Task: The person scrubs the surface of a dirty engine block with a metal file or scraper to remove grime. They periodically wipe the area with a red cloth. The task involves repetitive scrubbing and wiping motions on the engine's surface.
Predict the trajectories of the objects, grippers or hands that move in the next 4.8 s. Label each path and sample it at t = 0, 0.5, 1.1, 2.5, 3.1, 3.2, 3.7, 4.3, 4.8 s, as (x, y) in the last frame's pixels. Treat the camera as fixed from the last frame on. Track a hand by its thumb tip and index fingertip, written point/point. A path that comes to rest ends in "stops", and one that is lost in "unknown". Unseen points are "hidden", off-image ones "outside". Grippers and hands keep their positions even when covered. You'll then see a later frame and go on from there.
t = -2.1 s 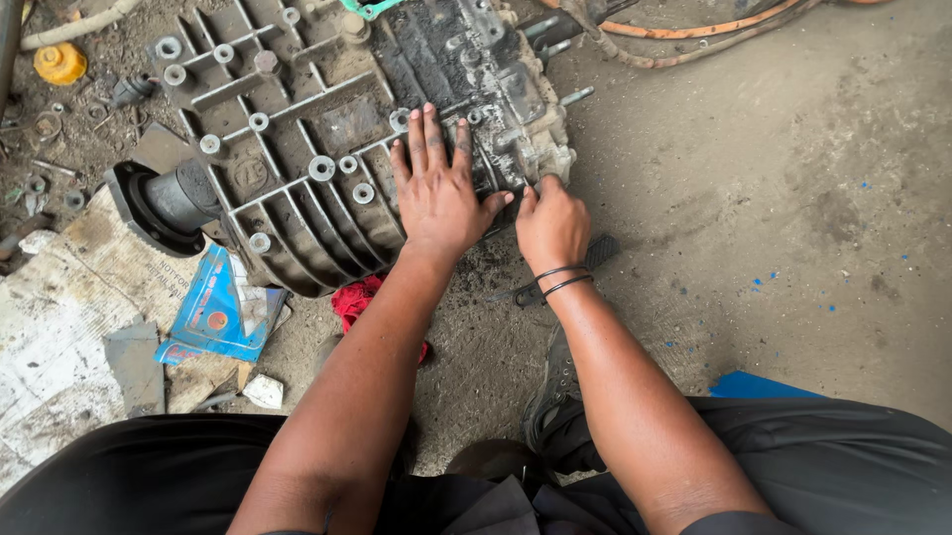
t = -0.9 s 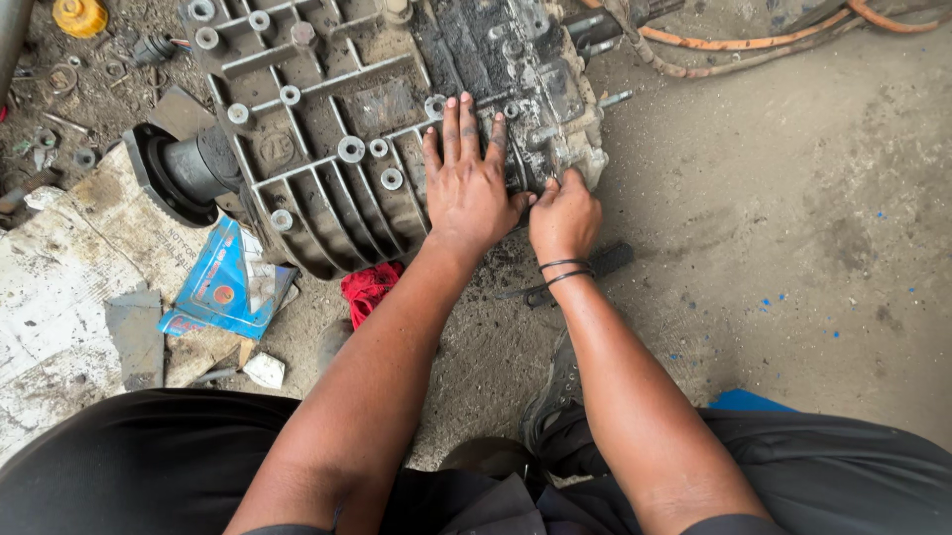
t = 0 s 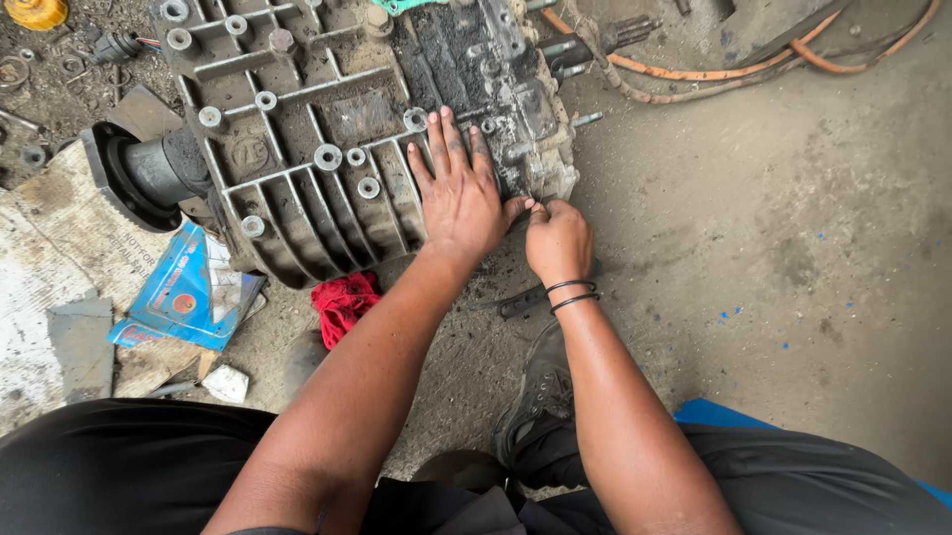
left hand: (530, 202)/(465, 122) (527, 202)/(468, 126) (523, 196)/(469, 129) (503, 198)/(473, 127) (510, 196)/(472, 124) (511, 197)/(471, 124) (511, 194)/(471, 123) (510, 182)/(480, 130) (515, 187)/(479, 131)
right hand: (537, 207)/(542, 223) (537, 196)/(537, 213) (528, 194)/(529, 211) (531, 180)/(539, 195) (536, 151)/(543, 162) (533, 151)/(542, 161) (536, 176)/(543, 192) (513, 189)/(513, 213) (521, 187)/(520, 205)

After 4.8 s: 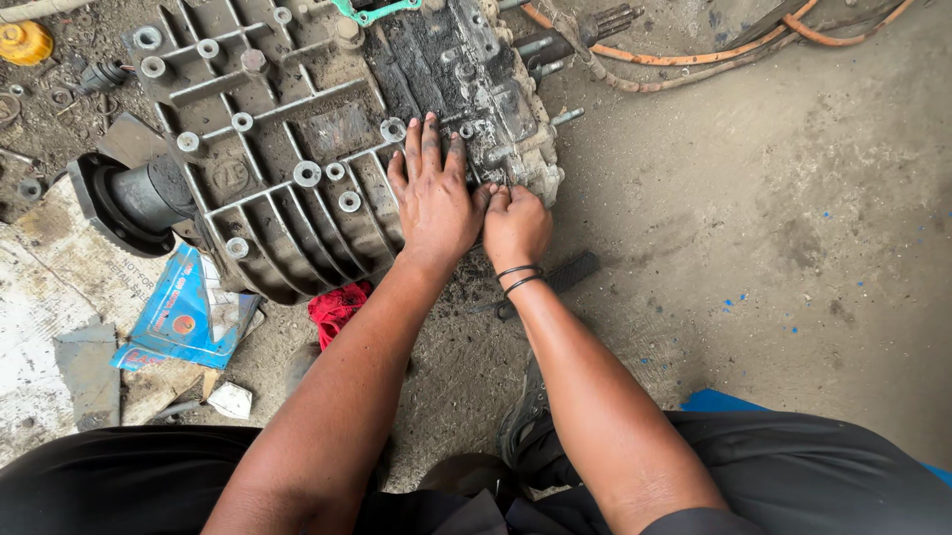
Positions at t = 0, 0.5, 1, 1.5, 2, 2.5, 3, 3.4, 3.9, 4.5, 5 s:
left hand: (491, 188)/(450, 135) (490, 184)/(453, 136) (479, 186)/(456, 138) (487, 193)/(492, 179) (483, 203)/(492, 168) (487, 206)/(492, 172) (486, 228)/(475, 166) (486, 200)/(482, 182) (495, 177)/(500, 190) (487, 180)/(482, 198) (480, 180)/(484, 193)

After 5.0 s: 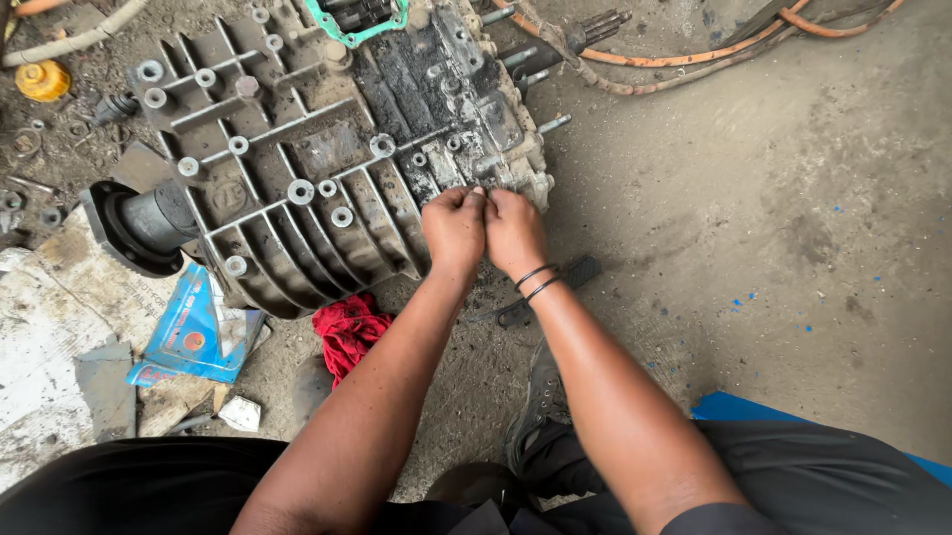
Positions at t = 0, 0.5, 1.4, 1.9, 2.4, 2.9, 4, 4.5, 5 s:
thin metal scraper: hidden hidden (488, 190) (486, 192) (484, 193) (482, 195) (475, 212) (478, 211) hidden
left hand: (479, 189)/(484, 201) (465, 190)/(477, 197) (478, 197)/(426, 136) (472, 189)/(438, 134) (473, 199)/(455, 146) (471, 207)/(455, 145) (478, 218)/(452, 151) stops
right hand: (488, 198)/(493, 213) (471, 190)/(481, 202) (491, 194)/(499, 207) (480, 185)/(490, 201) (480, 196)/(489, 206) (488, 198)/(496, 206) (478, 220)/(483, 227) (476, 210)/(483, 230) (474, 212)/(470, 230)

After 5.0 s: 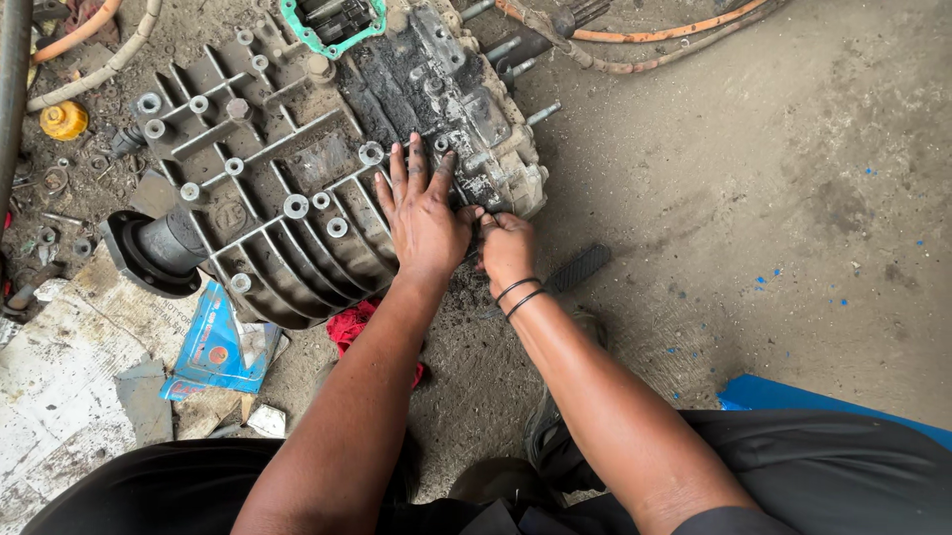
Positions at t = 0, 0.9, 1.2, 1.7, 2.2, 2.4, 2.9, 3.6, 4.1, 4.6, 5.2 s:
thin metal scraper: hidden hidden hidden hidden (486, 207) (478, 200) (484, 198) (480, 175) (472, 171) (480, 169) (491, 169)
left hand: (479, 214)/(450, 154) (478, 210)/(448, 152) (478, 208)/(449, 154) (473, 209)/(449, 150) (467, 223)/(449, 151) (469, 228)/(450, 151) (456, 239)/(451, 150) (449, 245)/(449, 153) (439, 240)/(448, 154) stops
right hand: (482, 213)/(478, 231) (482, 213)/(478, 226) (481, 211)/(482, 226) (489, 214)/(493, 220) (495, 213)/(500, 219) (483, 210)/(491, 218) (490, 200)/(496, 211) (489, 180)/(490, 177) (492, 172)/(487, 181) (488, 170)/(494, 169) (501, 173)/(499, 168)

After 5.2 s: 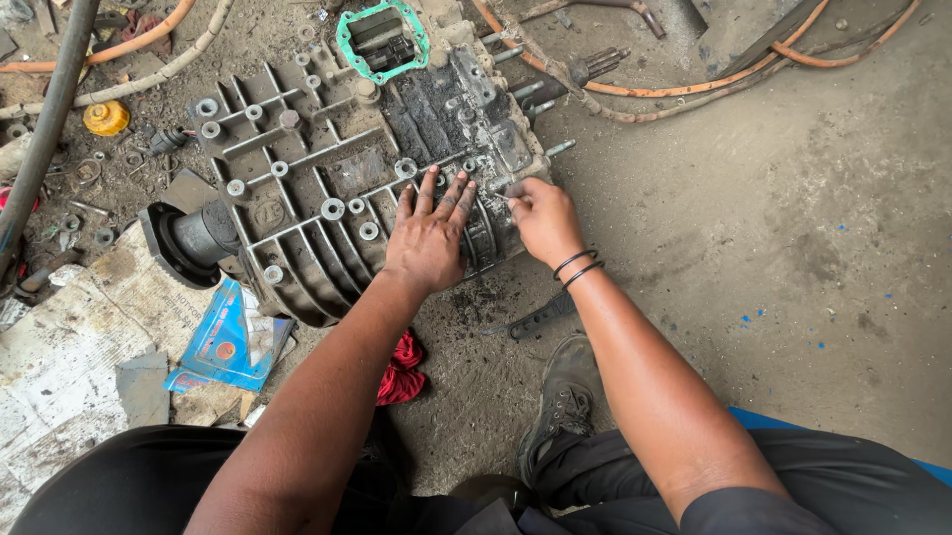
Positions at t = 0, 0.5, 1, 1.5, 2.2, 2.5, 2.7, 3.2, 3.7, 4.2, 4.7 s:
thin metal scraper: (503, 198) (499, 204) (497, 216) (493, 227) (495, 221) (495, 220) (497, 220) (508, 225) (502, 220) (505, 223) (509, 226)
left hand: (453, 257)/(469, 180) (456, 257)/(470, 181) (458, 255)/(470, 180) (480, 256)/(462, 181) (475, 245)/(463, 178) (466, 246)/(465, 180) (468, 245)/(465, 179) (458, 254)/(469, 184) (461, 250)/(470, 182) (464, 250)/(466, 177) (460, 243)/(477, 192)
right hand: (512, 202)/(510, 198) (496, 208)/(492, 205) (506, 222)/(512, 229) (493, 229)/(499, 238) (496, 225)/(500, 235) (496, 222)/(502, 231) (498, 220)/(502, 229) (510, 228)/(511, 239) (508, 227)/(512, 231) (489, 215)/(493, 218) (511, 231)/(515, 232)

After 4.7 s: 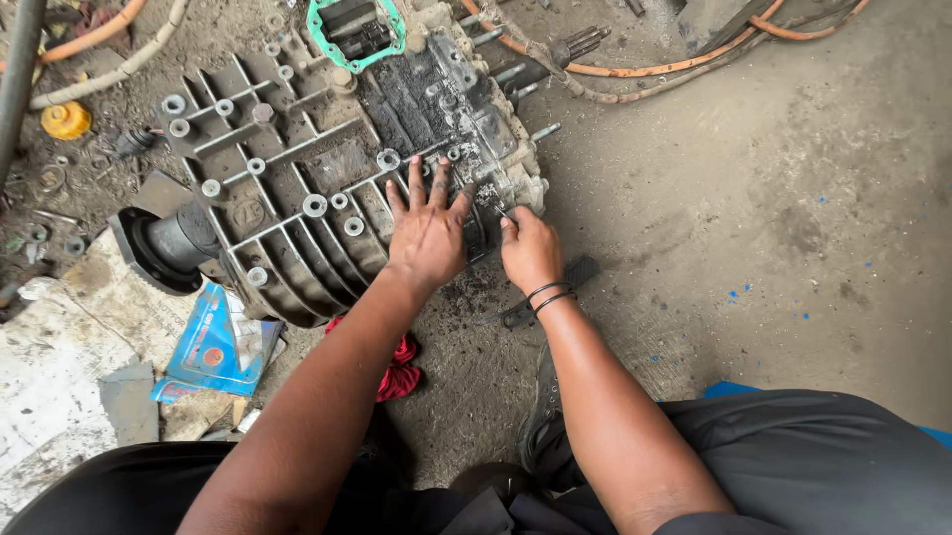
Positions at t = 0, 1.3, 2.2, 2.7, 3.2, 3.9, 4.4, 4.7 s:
thin metal scraper: (503, 214) (501, 213) (495, 214) (507, 202) (491, 226) (483, 220) (486, 220) (491, 216)
left hand: (454, 233)/(470, 180) (465, 263)/(487, 205) (455, 250)/(467, 173) (453, 247)/(465, 176) (454, 247)/(466, 174) (484, 229)/(464, 176) (485, 220)/(464, 170) (483, 221)/(465, 173)
right hand: (505, 219)/(509, 220) (507, 220)/(506, 218) (498, 222)/(501, 226) (508, 207)/(517, 207) (500, 232)/(499, 236) (487, 223)/(493, 234) stops

